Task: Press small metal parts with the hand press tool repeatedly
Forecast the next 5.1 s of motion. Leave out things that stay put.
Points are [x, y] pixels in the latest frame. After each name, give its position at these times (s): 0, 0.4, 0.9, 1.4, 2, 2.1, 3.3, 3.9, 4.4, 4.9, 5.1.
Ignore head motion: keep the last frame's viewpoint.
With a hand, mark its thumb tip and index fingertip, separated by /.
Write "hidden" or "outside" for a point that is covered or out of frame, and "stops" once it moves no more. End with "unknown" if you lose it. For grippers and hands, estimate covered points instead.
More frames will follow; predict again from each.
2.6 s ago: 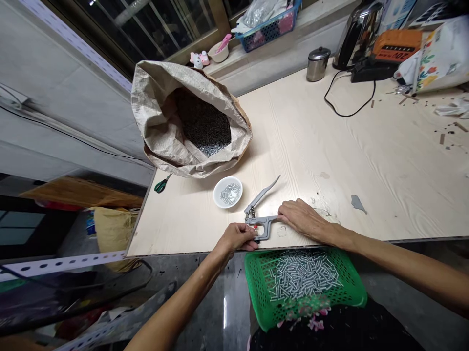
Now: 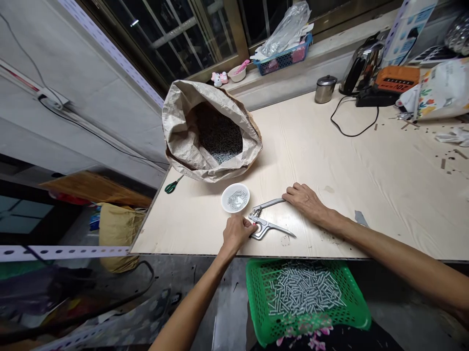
silver hand press pliers: [264, 222] [264, 222] [264, 223] [265, 222] [267, 221] [267, 222] [269, 230] [279, 224] [262, 215] [264, 228] [264, 230]
small metal pin: hidden hidden hidden [238, 202] [254, 226] [255, 227] [259, 240] hidden hidden hidden hidden
right hand: [290, 196]/[287, 201] [290, 197]/[286, 202] [290, 197]/[285, 201] [283, 225]/[281, 229] [276, 223]/[280, 226] [277, 224]/[280, 227] [284, 237]/[275, 210] [289, 232]/[282, 218] [285, 224]/[283, 213] [286, 198]/[283, 204] [287, 198]/[284, 205]

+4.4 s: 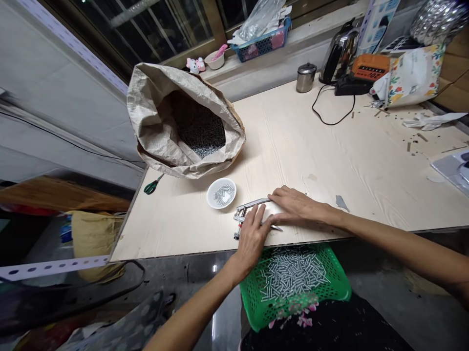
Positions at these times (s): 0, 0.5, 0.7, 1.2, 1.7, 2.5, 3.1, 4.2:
silver hand press pliers: [249, 209] [252, 221] stops
left hand: [267, 225]/[273, 216] [250, 226]/[248, 223] [236, 227]/[235, 229] [226, 205]/[227, 207] [225, 199]/[226, 202] [241, 228]/[239, 231] [246, 232]/[241, 237] [243, 235]/[241, 241]
right hand: [272, 216]/[270, 204] [272, 190]/[270, 196] [273, 190]/[270, 196] [272, 190]/[270, 196] [272, 191]/[270, 196] [272, 222]/[266, 229] [267, 222]/[266, 228] [265, 226]/[254, 202]

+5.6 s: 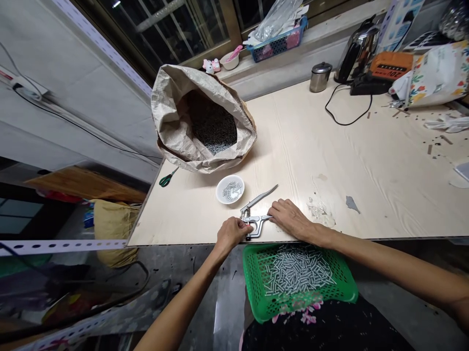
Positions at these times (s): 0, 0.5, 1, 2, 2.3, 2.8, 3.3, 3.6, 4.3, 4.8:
small metal pin: hidden hidden hidden hidden hidden hidden [246, 216] [249, 218] [249, 221] [250, 225]
left hand: [251, 228]/[245, 235] [250, 224]/[245, 234] [260, 244]/[261, 239] [233, 192]/[235, 196] [235, 191]/[235, 196] [236, 191]/[238, 194] [247, 214]/[247, 216] [250, 217]/[249, 220] [251, 221]/[251, 223] [253, 225]/[251, 228]

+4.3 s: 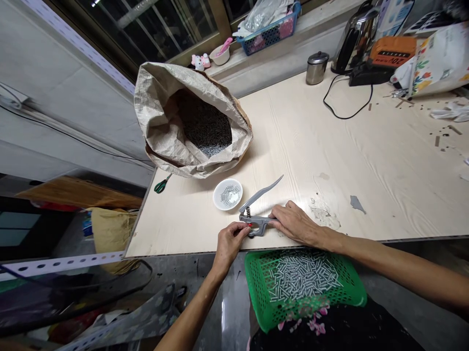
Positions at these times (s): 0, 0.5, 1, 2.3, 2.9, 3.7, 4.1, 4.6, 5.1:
silver hand press pliers: [259, 220] [260, 222] [263, 227] [272, 222] [279, 216] [263, 222] [261, 225] [262, 208] [258, 209]
small metal pin: [249, 227] [250, 231] [253, 239] hidden hidden hidden hidden hidden hidden
left hand: [251, 227]/[251, 229] [254, 232]/[252, 234] [260, 237]/[252, 242] [277, 231]/[276, 208] [283, 219]/[279, 218] [260, 247]/[265, 242] [253, 232]/[248, 240] [259, 243]/[258, 243] [228, 195]/[231, 198]
right hand: [269, 222]/[273, 223] [269, 223]/[273, 224] [272, 230]/[274, 225] [278, 228]/[266, 204] [281, 217]/[283, 217] [269, 188]/[269, 194] [275, 222]/[275, 217] [276, 205]/[278, 210] [274, 207]/[277, 210]

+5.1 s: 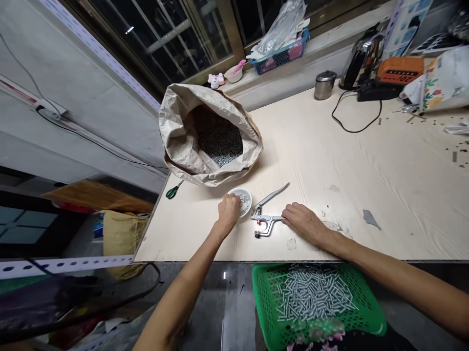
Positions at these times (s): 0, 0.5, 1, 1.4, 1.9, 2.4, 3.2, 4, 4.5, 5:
silver hand press pliers: [267, 218] [269, 222] [269, 224] [269, 232] [270, 234] [270, 233] [282, 222] [263, 226] [268, 237] [282, 215]
small metal pin: hidden [252, 229] [258, 232] [260, 245] [261, 247] [261, 247] hidden hidden hidden hidden
left hand: [238, 203]/[240, 206] [252, 230]/[252, 229] [258, 231]/[258, 233] [265, 242]/[260, 249] [267, 245]/[261, 250] [267, 244]/[260, 249] [284, 224]/[283, 220] [291, 242]/[293, 236] [261, 242]/[255, 253] [264, 245]/[263, 248]
right hand: [283, 217]/[286, 221] [286, 222]/[285, 228] [287, 222]/[286, 228] [285, 226]/[288, 232] [289, 243]/[276, 208] [291, 239]/[276, 207] [288, 222]/[290, 219] [283, 200]/[283, 203] [286, 239]/[285, 238] [300, 218]/[297, 219]

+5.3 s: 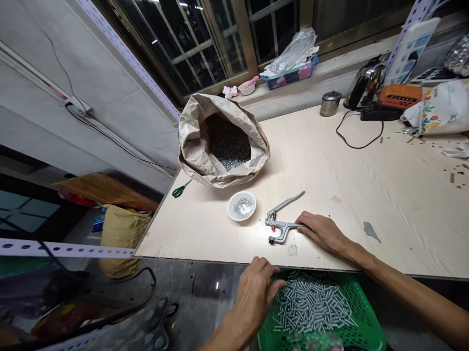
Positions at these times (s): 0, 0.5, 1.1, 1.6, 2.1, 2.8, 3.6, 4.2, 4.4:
silver hand press pliers: [282, 224] [279, 228] [278, 229] [279, 232] [279, 235] [286, 233] [275, 232] stops
left hand: [272, 265]/[273, 265] [239, 207]/[241, 212] [270, 237]/[269, 240] [271, 243]/[267, 249] [274, 248]/[268, 251] [293, 245]/[290, 225] [268, 227]/[267, 226] [264, 236]/[263, 244] [272, 250]/[273, 251]
right hand: [299, 226]/[297, 228] [295, 228]/[294, 231] [295, 230]/[297, 235] [294, 232]/[298, 236] [294, 243]/[288, 213] [294, 243]/[284, 218] [296, 238]/[291, 219] [290, 229]/[292, 233] [290, 229]/[292, 233]

